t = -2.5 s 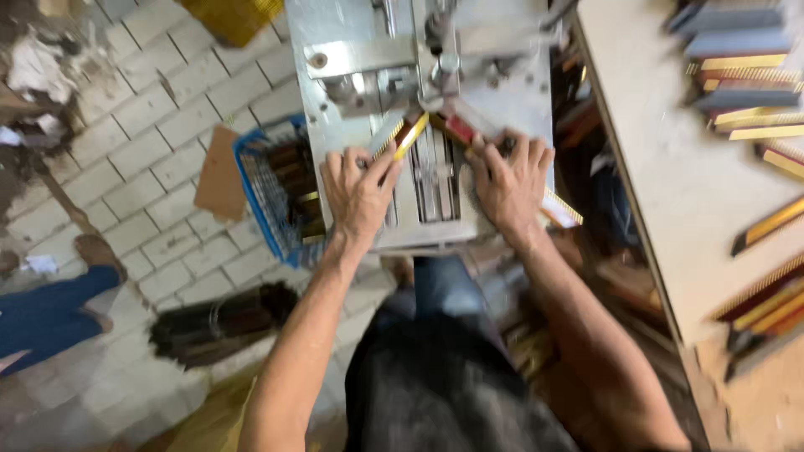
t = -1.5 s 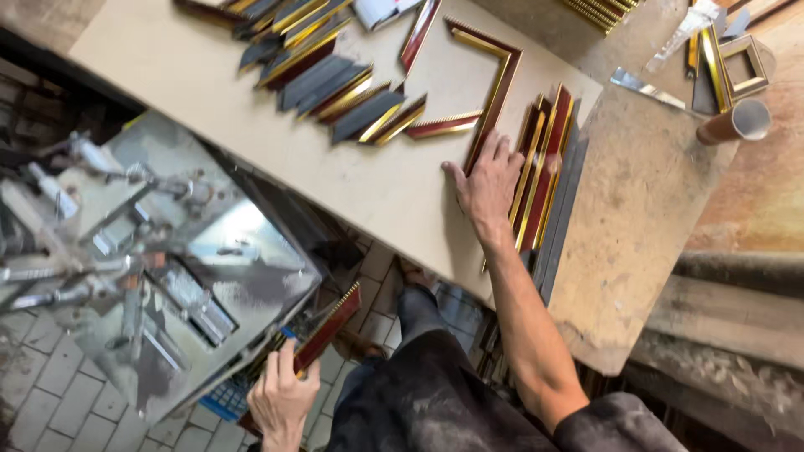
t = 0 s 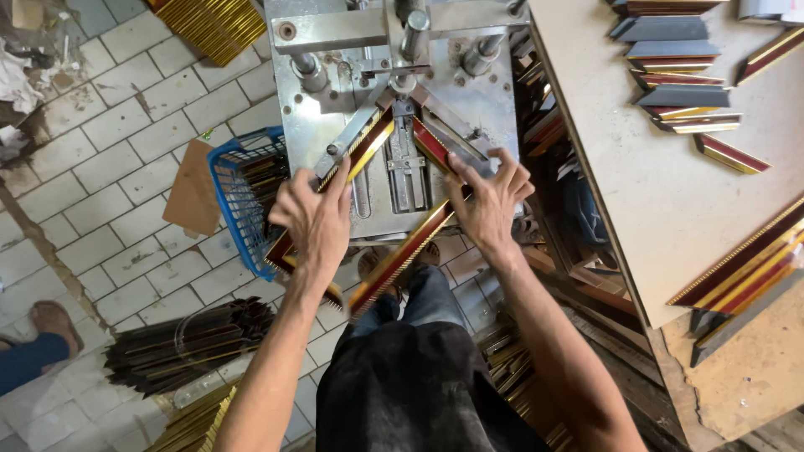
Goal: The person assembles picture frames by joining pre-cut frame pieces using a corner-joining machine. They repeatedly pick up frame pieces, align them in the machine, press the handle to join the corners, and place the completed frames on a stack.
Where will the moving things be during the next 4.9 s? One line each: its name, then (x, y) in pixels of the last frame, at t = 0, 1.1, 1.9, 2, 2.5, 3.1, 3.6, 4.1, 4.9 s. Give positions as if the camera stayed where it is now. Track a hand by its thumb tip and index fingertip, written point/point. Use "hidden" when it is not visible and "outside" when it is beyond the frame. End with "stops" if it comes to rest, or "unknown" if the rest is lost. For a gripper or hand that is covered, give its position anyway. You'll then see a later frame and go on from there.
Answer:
red and gold picture frame assembly: (329, 188) (369, 205) (371, 191) (346, 213) (279, 280) (373, 198) (371, 204) (372, 201) (368, 234)
left hand: (353, 186)/(348, 155) (376, 165)/(363, 150) (342, 279)/(348, 268) (310, 308)/(316, 292) (319, 180)/(316, 185) (367, 181)/(356, 156) (372, 167)/(362, 147) (378, 159)/(363, 142) (332, 231)/(299, 220)
right hand: (443, 173)/(452, 153) (430, 151)/(447, 144) (436, 156)/(456, 112) (446, 149)/(464, 108) (445, 155)/(450, 118) (437, 151)/(444, 133) (429, 150)/(440, 135) (427, 145)/(449, 140) (418, 232)/(425, 226)

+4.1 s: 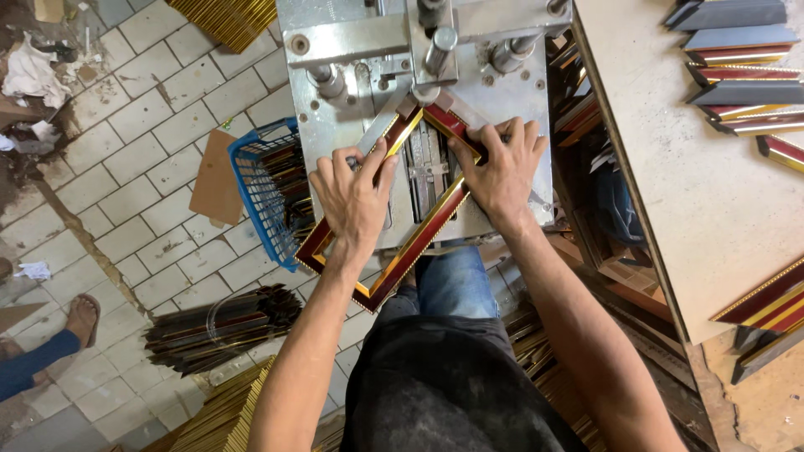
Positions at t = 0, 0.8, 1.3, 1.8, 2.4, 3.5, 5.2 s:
red and gold picture frame assembly: (392, 205) (388, 238) outside hidden hidden hidden hidden
short red and gold frame piece: (783, 153) (783, 153) (783, 153) (779, 152) (532, 230) (401, 154) (385, 161)
long red and gold frame piece: hidden outside outside outside outside (518, 193) hidden
left hand: (399, 160)/(383, 142) (352, 236)/(318, 224) (691, 196)/(714, 166) (727, 159)/(719, 141) (508, 245)/(511, 241) (385, 169)/(381, 146) (396, 164)/(387, 147)
right hand: (451, 144)/(475, 138) (440, 238)/(448, 231) outside unknown

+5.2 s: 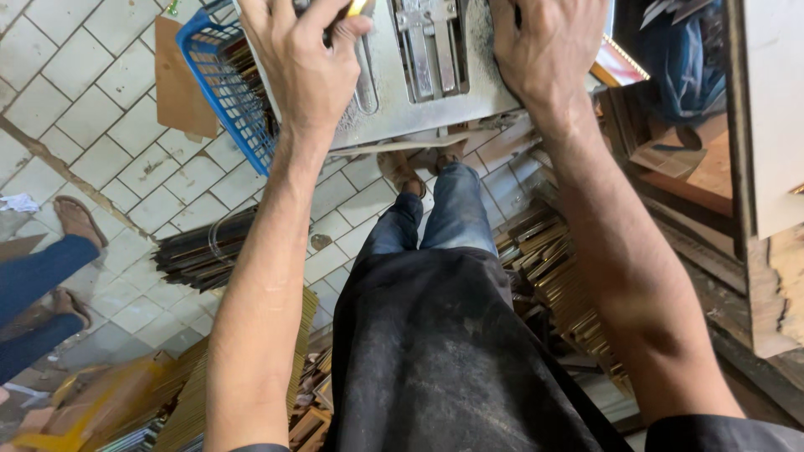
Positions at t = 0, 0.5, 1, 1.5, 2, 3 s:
short red and gold frame piece: (353, 9) (354, 1) outside outside outside outside
long red and gold frame piece: hidden hidden (604, 58) (523, 2) outside outside

